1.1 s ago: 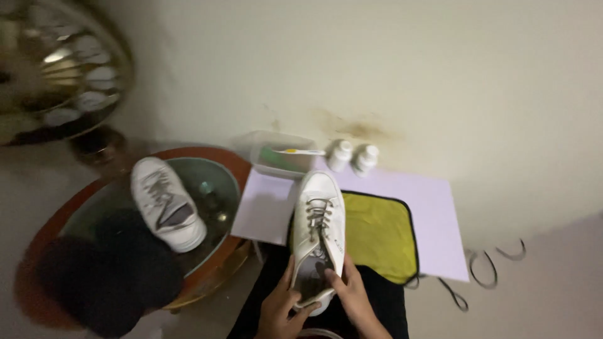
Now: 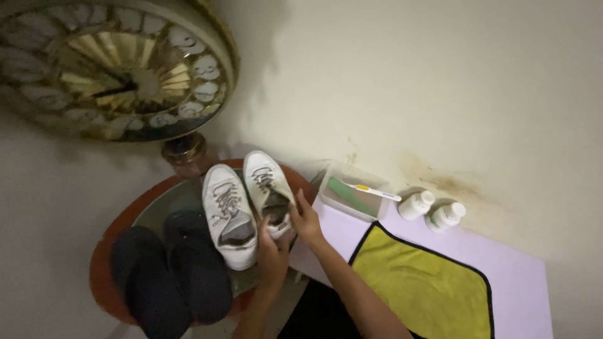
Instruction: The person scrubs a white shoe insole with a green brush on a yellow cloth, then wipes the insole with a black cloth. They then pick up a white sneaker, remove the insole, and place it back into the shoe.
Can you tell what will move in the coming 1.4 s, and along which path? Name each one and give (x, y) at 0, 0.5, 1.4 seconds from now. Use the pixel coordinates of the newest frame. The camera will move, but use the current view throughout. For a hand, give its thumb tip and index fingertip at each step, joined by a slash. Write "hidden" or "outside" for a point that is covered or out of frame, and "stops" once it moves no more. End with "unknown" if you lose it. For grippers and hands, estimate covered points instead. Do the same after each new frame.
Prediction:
left hand: (289, 232)/(268, 217) (401, 279)/(408, 260) (426, 277)/(426, 253)
right hand: (290, 203)/(302, 190) (453, 291)/(461, 279) (454, 290)/(460, 270)

